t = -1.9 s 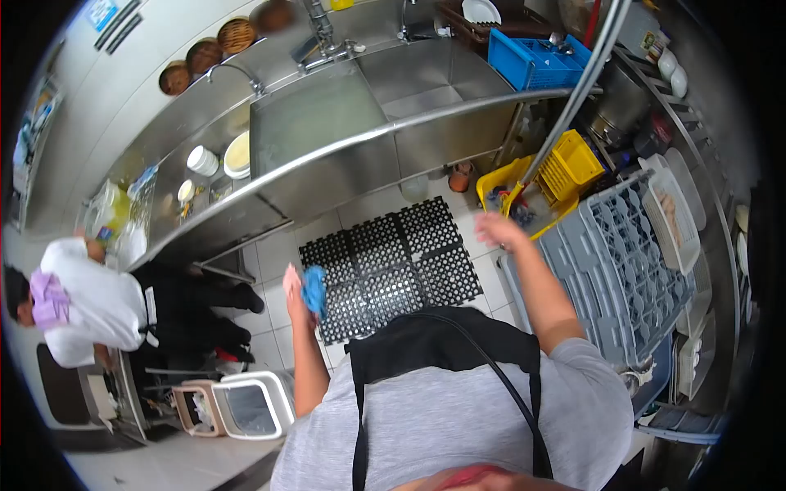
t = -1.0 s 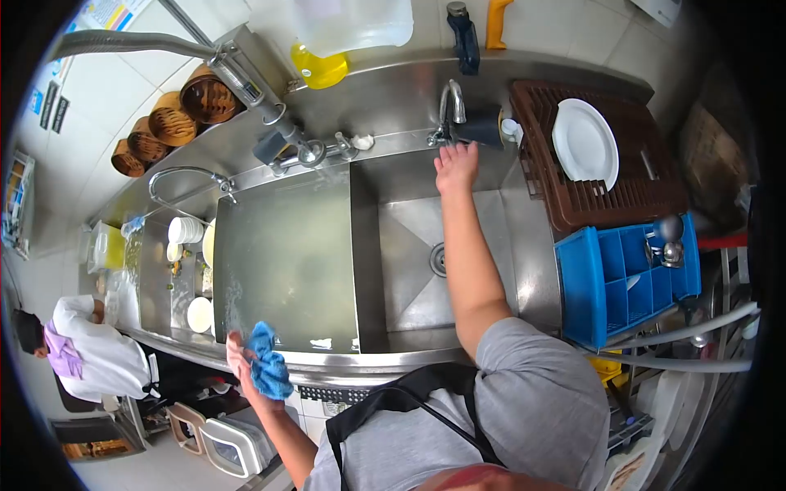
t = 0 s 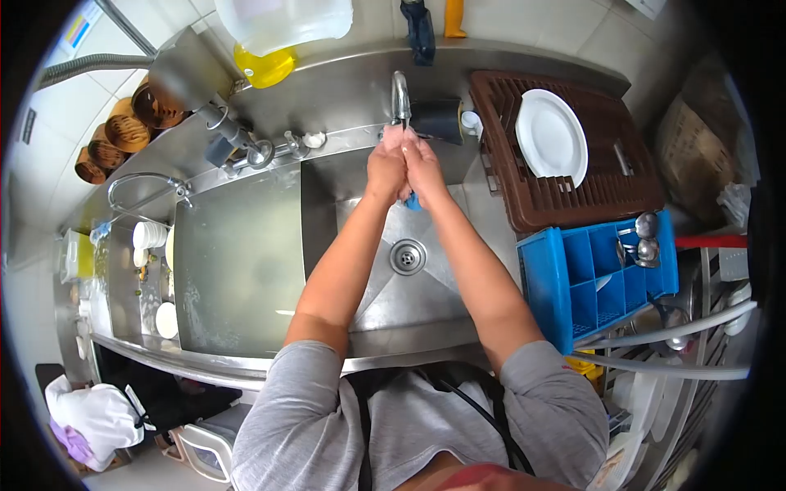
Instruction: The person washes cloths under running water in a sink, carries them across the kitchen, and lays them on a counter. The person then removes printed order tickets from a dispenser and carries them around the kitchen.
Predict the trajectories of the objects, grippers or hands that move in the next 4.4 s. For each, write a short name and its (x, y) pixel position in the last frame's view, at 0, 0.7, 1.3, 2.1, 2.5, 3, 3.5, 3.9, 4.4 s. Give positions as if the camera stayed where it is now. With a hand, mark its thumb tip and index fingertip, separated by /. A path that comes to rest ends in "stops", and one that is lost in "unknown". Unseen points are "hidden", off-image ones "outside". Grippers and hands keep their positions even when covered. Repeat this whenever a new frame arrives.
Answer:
pink cloth: (395, 136) (399, 170) (403, 177) (380, 179) (390, 179) (361, 160) (341, 138) (358, 151) (367, 143)
blue cloth: (413, 200) (410, 180) (420, 195) (437, 199) stops
yellow soap pump bottle: (265, 63) (265, 63) (265, 63) (266, 58) (314, 130) (341, 132) stops
left hand: (401, 143)/(409, 145) (375, 171)/(382, 172) (409, 168)/(409, 166) (249, 23)/(242, 20) (286, 103)/(278, 104) (321, 105)/(324, 93) (326, 88)/(336, 90) stops
right hand: (403, 139)/(401, 130) (426, 130)/(412, 135) (405, 153)/(410, 152) (389, 153)/(387, 155) (394, 153)/(392, 149) (379, 121)/(376, 133) (365, 103)/(351, 103) (378, 110)/(371, 114) (382, 111)/(377, 124)

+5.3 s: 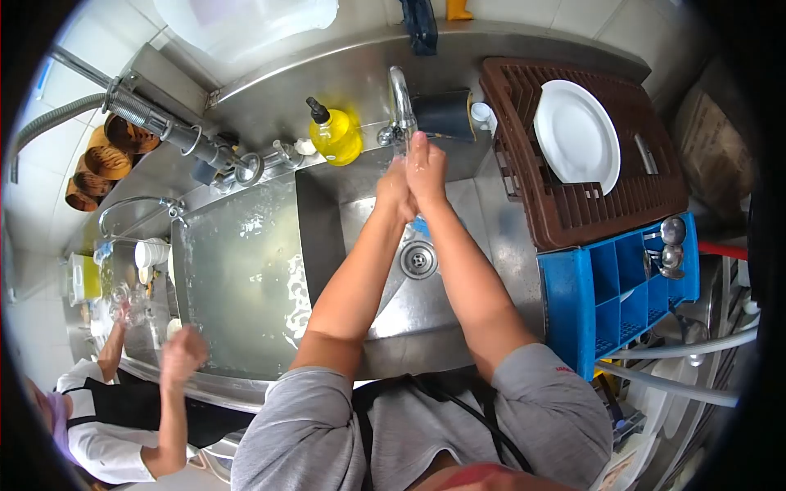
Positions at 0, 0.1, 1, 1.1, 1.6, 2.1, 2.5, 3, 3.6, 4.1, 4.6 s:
pink cloth: (411, 184) (406, 170) (414, 181) (404, 183) (417, 185) (429, 180) (374, 189) (412, 185) (400, 187) (395, 184) (414, 193)
left hand: (394, 150)/(414, 157) (390, 151)/(409, 157) (411, 158)/(423, 168) (401, 160)/(415, 166) (421, 184)/(417, 189) (437, 171)/(440, 179) (384, 149)/(396, 159) (387, 154)/(407, 159) (401, 159)/(410, 165) (404, 198)/(400, 175) (390, 161)/(409, 164)
right hand: (409, 140)/(407, 157) (415, 141)/(416, 159) (400, 159)/(407, 167) (394, 166)/(399, 168) (406, 130)/(416, 142) (377, 184)/(376, 190) (370, 171)/(383, 173) (425, 175)/(425, 165) (393, 169)/(401, 176) (384, 161)/(386, 167) (363, 185)/(373, 192)

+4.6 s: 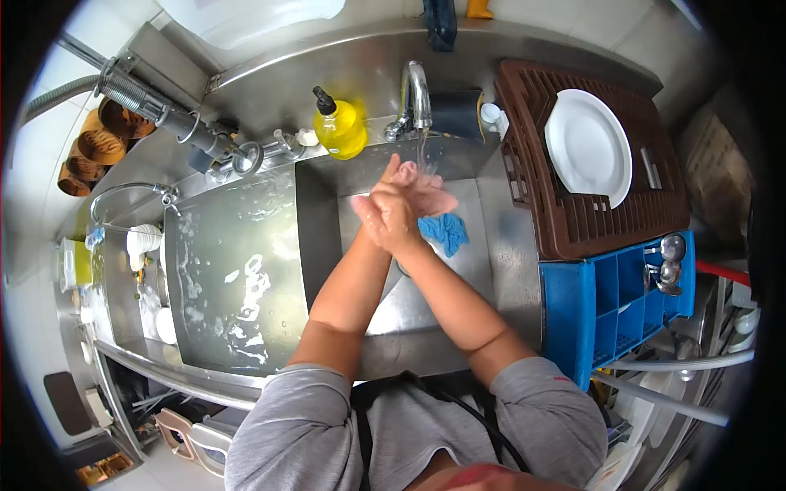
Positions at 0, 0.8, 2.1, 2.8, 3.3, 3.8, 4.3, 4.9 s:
pink cloth: (420, 194) (399, 184) (420, 199) (409, 197) (407, 179) (400, 195) (407, 216) (377, 206)
left hand: (397, 158)/(416, 162) (400, 188)/(414, 181) (389, 168)/(400, 178) (407, 152)/(418, 163) (392, 149)/(411, 162) (405, 155)/(410, 170) (427, 177)/(427, 182) (414, 163)/(439, 166)
right hand: (370, 183)/(379, 191) (408, 197)/(402, 188) (381, 193)/(385, 194) (420, 153)/(423, 162) (410, 178)/(414, 176) (395, 185)/(403, 192) (430, 140)/(427, 151) (361, 155)/(360, 152)

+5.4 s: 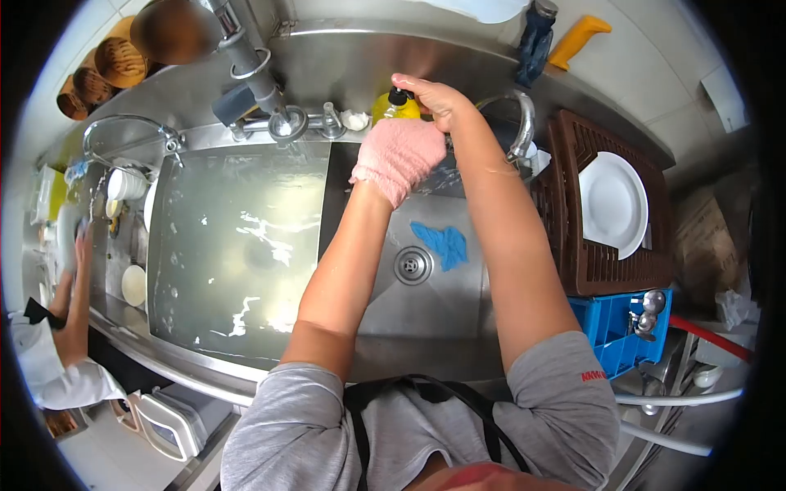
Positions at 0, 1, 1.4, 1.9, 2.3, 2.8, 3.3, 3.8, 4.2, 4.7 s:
pink cloth: (398, 156) (445, 200) (458, 195) (459, 204) (464, 209) (452, 213) (456, 215) (454, 193) (449, 203) (468, 195)
left hand: (421, 155)/(417, 154) (438, 157)/(464, 180) (455, 176)/(464, 186) (464, 202)/(469, 201) (437, 191)/(448, 194) (462, 184)/(467, 195) (442, 187)/(447, 192) (468, 177)/(467, 182) (443, 178)/(456, 187) (484, 175)/(481, 184)
right hand: (391, 76)/(387, 83) (516, 179)/(494, 170) (458, 178)/(455, 185) (460, 184)/(451, 184) (432, 214)/(443, 218) (459, 189)/(460, 195) (427, 208)/(430, 206) (451, 197)/(447, 188) (436, 205)/(444, 205) (451, 201)/(458, 181)

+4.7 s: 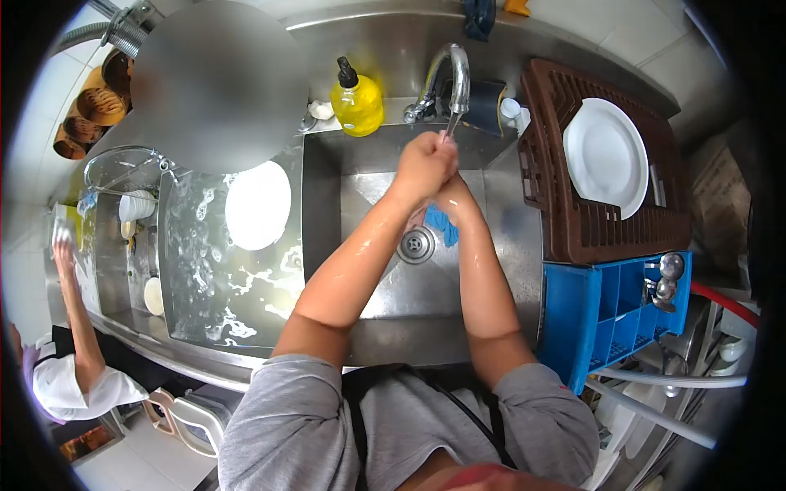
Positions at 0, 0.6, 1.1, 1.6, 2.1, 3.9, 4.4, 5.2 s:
pink cloth: (440, 166) (447, 144) (433, 147) (463, 140) (629, 222) stops
blue cloth: (442, 225) (442, 225) (442, 225) (442, 225) (442, 225) (438, 182) (425, 187) (431, 171)
left hand: (446, 142)/(446, 151) (452, 137)/(452, 135) (461, 170)/(457, 167) (490, 184)/(478, 165) (463, 120)/(457, 136) (435, 144)/(445, 155) (422, 165)/(428, 163) (431, 140)/(427, 156)
right hand: (420, 174)/(428, 152) (463, 125)/(432, 120) (419, 113)/(411, 121) (475, 120)/(466, 136) (553, 193)/(556, 186) (437, 131)/(436, 143) (438, 144)/(436, 144) (419, 149)/(427, 154)

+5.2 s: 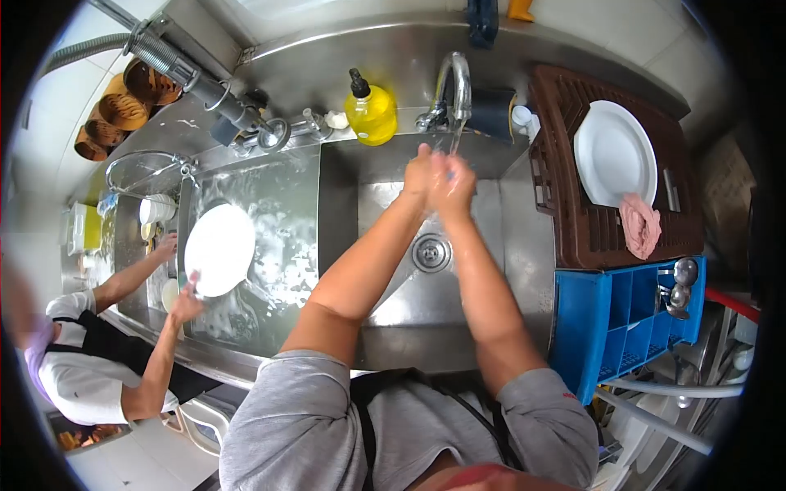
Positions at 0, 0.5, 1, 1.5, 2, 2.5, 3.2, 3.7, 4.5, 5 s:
blue cloth: (442, 178) (476, 177) (434, 176) (447, 190) (435, 181) (461, 192) (429, 168) (441, 176) (397, 131) (428, 206)
left hand: (441, 148)/(439, 164) (450, 192)/(449, 186) (432, 139)/(446, 146) (443, 152)/(454, 162) (437, 178)/(434, 177) (429, 151)/(443, 163) (426, 162)/(441, 166) (452, 169)/(443, 168) (360, 68)/(366, 77) (433, 189)/(426, 152)
right hand: (429, 157)/(438, 162) (497, 125)/(494, 127) (412, 180)/(421, 180) (450, 152)/(451, 160) (434, 172)/(443, 163) (437, 151)/(443, 162) (430, 192)/(434, 177) (457, 176)/(452, 174) (375, 101)/(359, 101) (413, 176)/(411, 179)

